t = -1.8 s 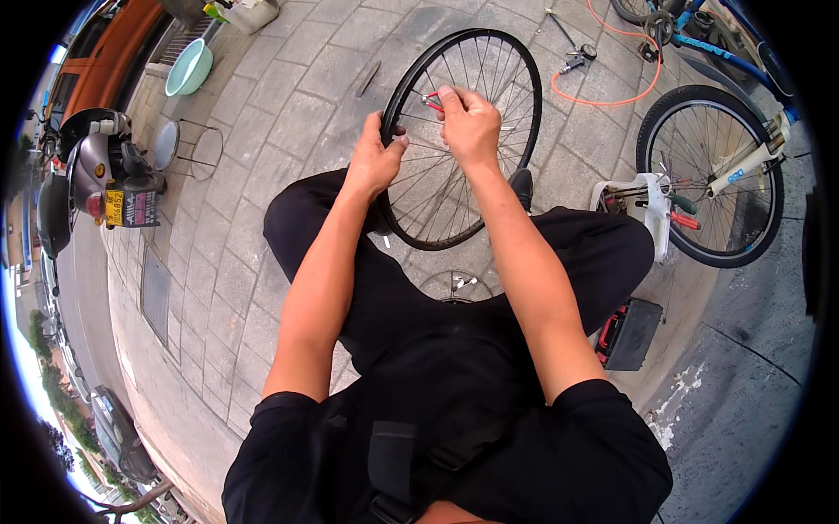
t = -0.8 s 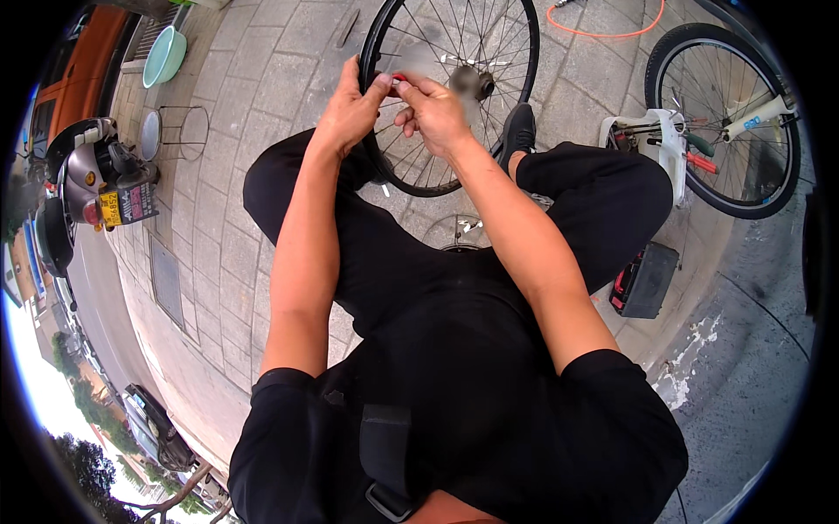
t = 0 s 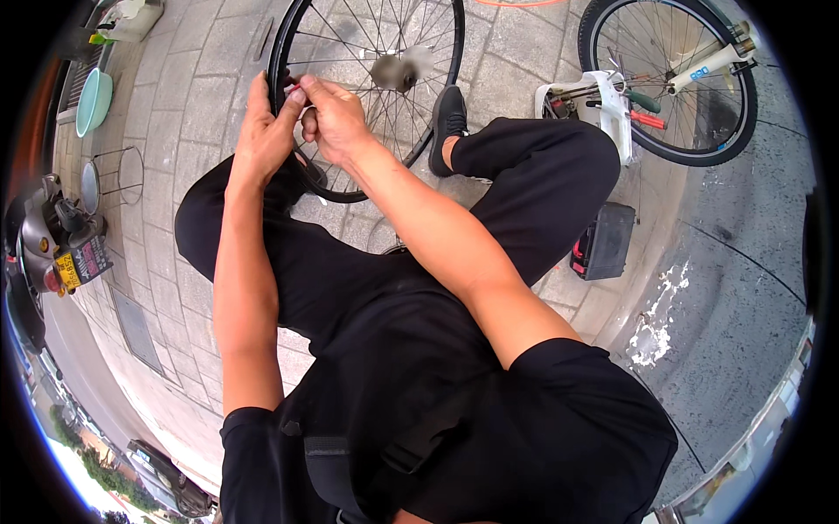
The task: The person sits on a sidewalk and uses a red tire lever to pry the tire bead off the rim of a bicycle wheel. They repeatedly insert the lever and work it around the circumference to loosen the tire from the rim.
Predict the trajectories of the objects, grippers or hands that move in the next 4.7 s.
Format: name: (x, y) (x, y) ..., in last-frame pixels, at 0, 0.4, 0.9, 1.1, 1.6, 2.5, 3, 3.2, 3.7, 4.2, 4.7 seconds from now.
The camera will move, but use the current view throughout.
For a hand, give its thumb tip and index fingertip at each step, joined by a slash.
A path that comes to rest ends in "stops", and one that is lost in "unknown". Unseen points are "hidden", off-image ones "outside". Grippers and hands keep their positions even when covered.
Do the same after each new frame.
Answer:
black spoked bicycle wheel rim: (367, 76) (384, 70) (355, 85) (358, 77) (353, 77) (346, 84) (341, 85) (330, 92) (333, 88) (340, 84) (348, 76)
small red lever tool: (294, 89) (303, 91) (310, 86) (308, 81) (296, 93) (291, 93) (288, 97) (276, 92) (289, 70) (290, 109) (293, 104)
left hand: (301, 90)/(289, 76) (300, 93)/(286, 75) (307, 85)/(281, 91) (316, 92)/(287, 88) (286, 97)/(258, 72) (289, 95)/(260, 75) (293, 106)/(249, 82) (289, 126)/(251, 92) (276, 138)/(242, 94) (281, 132)/(248, 87) (286, 118)/(256, 81)
right hand: (312, 79)/(294, 86) (294, 83)/(296, 90) (316, 72)/(306, 92) (318, 72)/(307, 85) (292, 80)/(281, 94) (293, 82)/(289, 93) (284, 85)/(287, 95) (284, 74)/(286, 85) (297, 65)/(295, 67) (297, 102)/(302, 96) (295, 104)/(288, 101)

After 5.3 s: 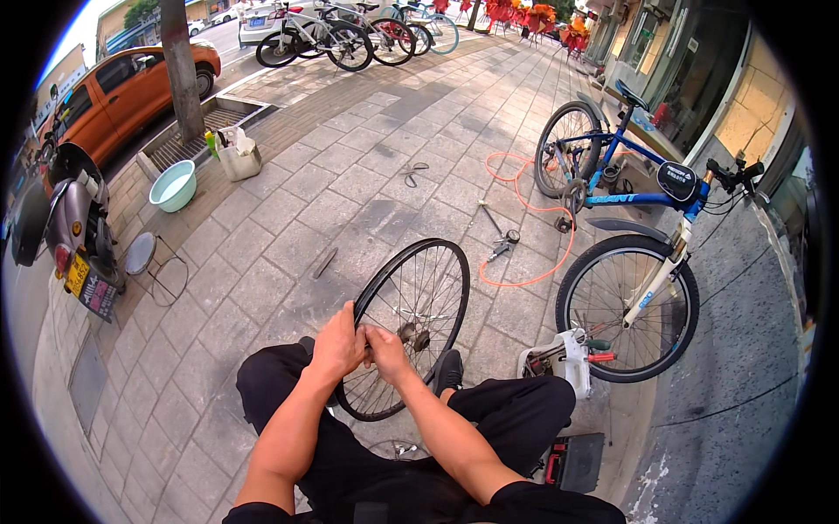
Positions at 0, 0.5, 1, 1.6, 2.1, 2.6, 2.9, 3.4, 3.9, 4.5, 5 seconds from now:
black spoked bicycle wheel rim: (404, 329) (399, 331) (411, 330) (412, 332) (419, 331) (426, 333) (424, 333) (421, 332) (418, 333) (420, 328) (415, 327)
small red lever tool: (366, 331) (370, 330) (372, 332) (374, 331) hidden hidden hidden hidden hidden (377, 326) (381, 317)
left hand: (362, 330)/(349, 304) (364, 333)/(347, 304) (369, 339)/(358, 304) (371, 335)/(362, 305) (371, 336)/(362, 308) (379, 340)/(373, 310) (372, 342)/(365, 311) (376, 338)/(366, 310) (380, 338)/(369, 314) (372, 333)/(363, 308) (379, 321)/(364, 302)
right hand: (367, 328)/(356, 329) (367, 334)/(360, 326) (381, 327)/(366, 326) (381, 327)/(369, 327) (380, 328)/(368, 331) (373, 326)/(374, 332) (372, 326)/(373, 334) (374, 324)/(374, 332) (376, 325)/(372, 333) (375, 316)/(376, 322) (382, 308)/(377, 322)

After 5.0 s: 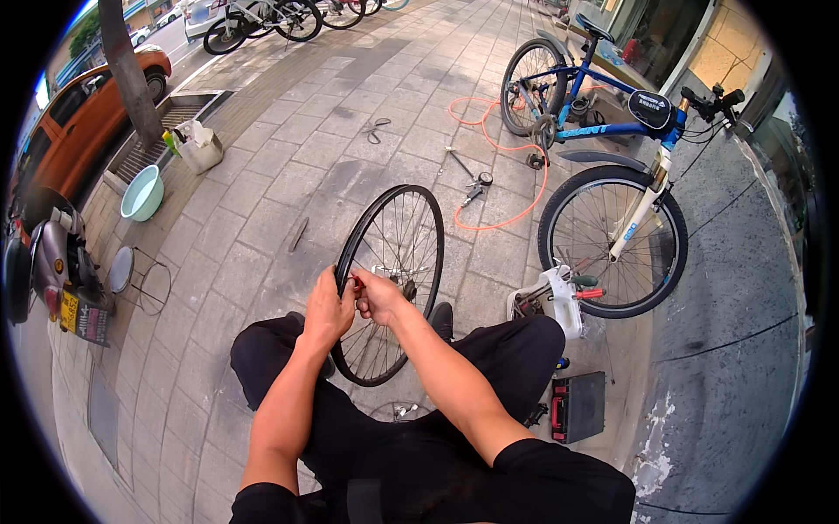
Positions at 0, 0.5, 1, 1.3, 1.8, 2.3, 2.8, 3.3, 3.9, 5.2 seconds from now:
black spoked bicycle wheel rim: (388, 284) (375, 297) (375, 298) (374, 298) (376, 299) (377, 299) (382, 297) (383, 295) (378, 292) (373, 298)
small red lever tool: (354, 279) (330, 286) (330, 298) (326, 304) (327, 301) (328, 301) (334, 294) (335, 286) (345, 276) (339, 295)
left hand: (350, 283)/(333, 267) (314, 273)/(315, 278) (305, 267)/(318, 280) (305, 268)/(319, 277) (307, 268)/(320, 276) (310, 269)/(321, 283) (334, 298)/(317, 275) (339, 288)/(321, 267) (318, 282)/(322, 279) (329, 276)/(323, 267)
right hand: (353, 269)/(350, 285) (337, 278)/(328, 281) (338, 299)/(333, 294) (335, 301)/(330, 296) (337, 301)/(330, 295) (339, 299)/(325, 296) (337, 290)/(333, 298) (341, 281)/(339, 289) (353, 275)/(348, 278) (348, 289)/(335, 286)

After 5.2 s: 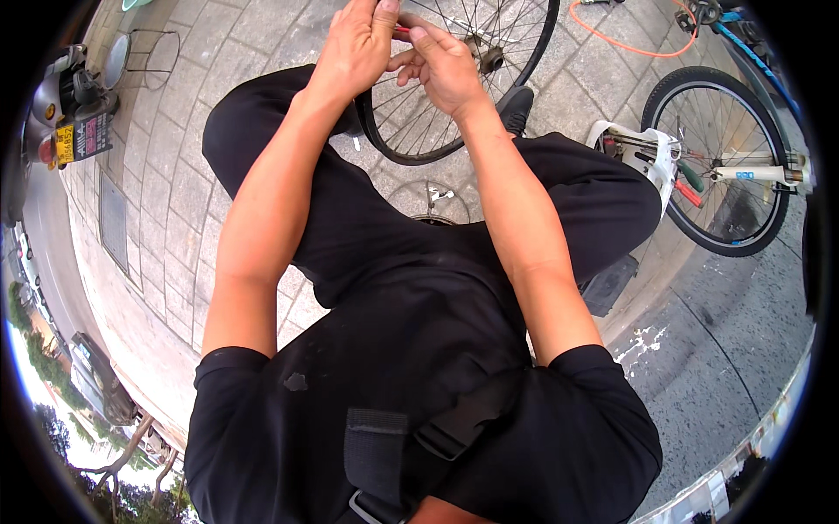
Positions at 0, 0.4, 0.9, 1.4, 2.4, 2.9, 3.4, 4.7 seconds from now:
black spoked bicycle wheel rim: (456, 47) (461, 47) (464, 43) (468, 42) (455, 47) (454, 53) (459, 55) (487, 49)
small red lever tool: (402, 33) (392, 30) (383, 30) (393, 35) (440, 24) hidden hidden hidden
left hand: (394, 2)/outside outside (375, 0)/(381, 3) (382, 2)/(389, 6) (419, 34)/(399, 4) (439, 37)/outside (451, 42)/(432, 5) (442, 49)/(431, 18)
right hand: (419, 26)/(399, 21) (411, 28)/(402, 28) (392, 29)/(383, 40) (408, 34)/(397, 44) (439, 24)/(426, 37) (455, 24)/(442, 25) (452, 21)/(450, 35) (437, 19)/(456, 45)

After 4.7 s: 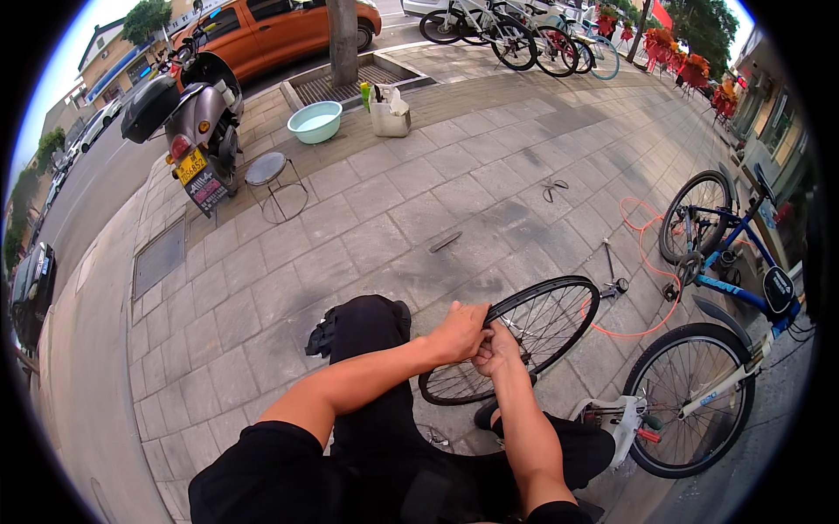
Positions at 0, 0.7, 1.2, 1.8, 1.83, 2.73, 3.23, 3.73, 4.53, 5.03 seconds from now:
small red lever tool: hidden hidden hidden hidden hidden hidden (490, 319) (479, 296) (460, 312) (474, 320)
left hand: (485, 335)/(485, 313) (487, 334)/(485, 309) (486, 329)/(482, 310) (490, 330)/(485, 309) (490, 330)/(486, 308) (488, 323)/(482, 300) (490, 315)/(481, 294) (455, 316)/(458, 294) (452, 316)/(453, 286) (462, 324)/(466, 291)
right hand: (488, 313)/(494, 335) (489, 320)/(482, 330) (494, 322)/(487, 334) (493, 316)/(488, 329) (492, 316)/(488, 329) (495, 314)/(490, 326) (503, 316)/(482, 319) (493, 296)/(486, 312) (468, 313)/(459, 311) (480, 321)/(474, 315)

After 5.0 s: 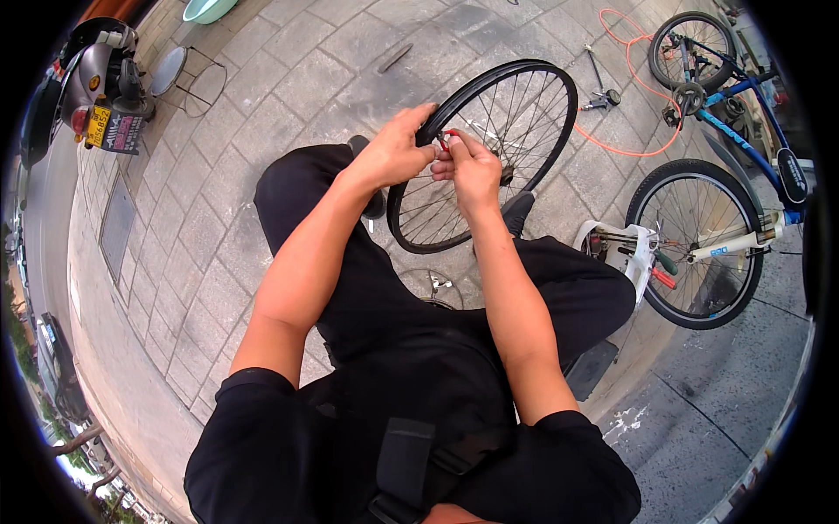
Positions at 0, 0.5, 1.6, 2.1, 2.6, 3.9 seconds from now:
black spoked bicycle wheel rim: (482, 155) (478, 160) (483, 162) (488, 164) (496, 161) (510, 168)
small red lever tool: (448, 139) (458, 141) (466, 143) (468, 144) hidden hidden
left hand: (433, 146)/(430, 104) (447, 149)/(438, 110) (453, 149)/(443, 112) (459, 154)/(454, 113) (454, 151)/(448, 111) (459, 151)/(448, 122)
right hand: (456, 139)/(447, 132) (462, 142)/(451, 139) (472, 147)/(458, 140) (474, 141)/(461, 147) (455, 138)/(453, 141) (460, 132)/(451, 145)

